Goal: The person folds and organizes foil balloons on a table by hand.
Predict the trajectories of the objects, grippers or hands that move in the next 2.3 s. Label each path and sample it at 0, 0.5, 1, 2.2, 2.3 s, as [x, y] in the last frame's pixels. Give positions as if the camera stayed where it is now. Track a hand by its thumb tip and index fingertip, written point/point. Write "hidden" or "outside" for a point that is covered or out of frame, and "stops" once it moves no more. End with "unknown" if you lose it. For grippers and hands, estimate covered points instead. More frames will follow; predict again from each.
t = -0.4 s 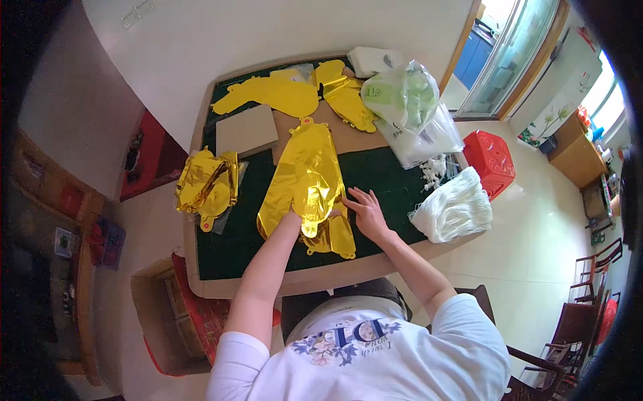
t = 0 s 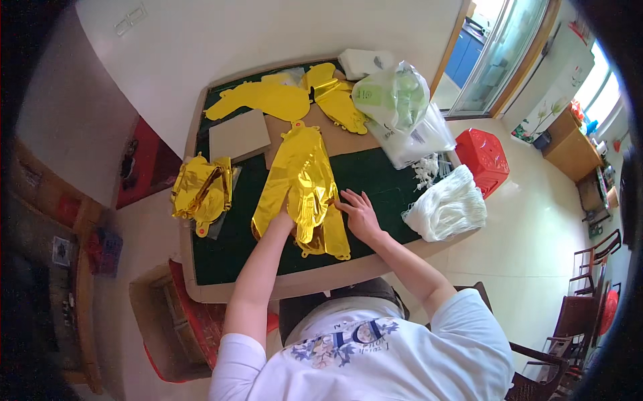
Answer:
left hand: [321, 198]/[310, 180] [334, 209]/[336, 197] [330, 217]/[327, 200] stops
right hand: [350, 213]/[337, 203] [345, 213]/[334, 203] [344, 207]/[332, 197] [322, 149]/[320, 136] [323, 147]/[321, 134]

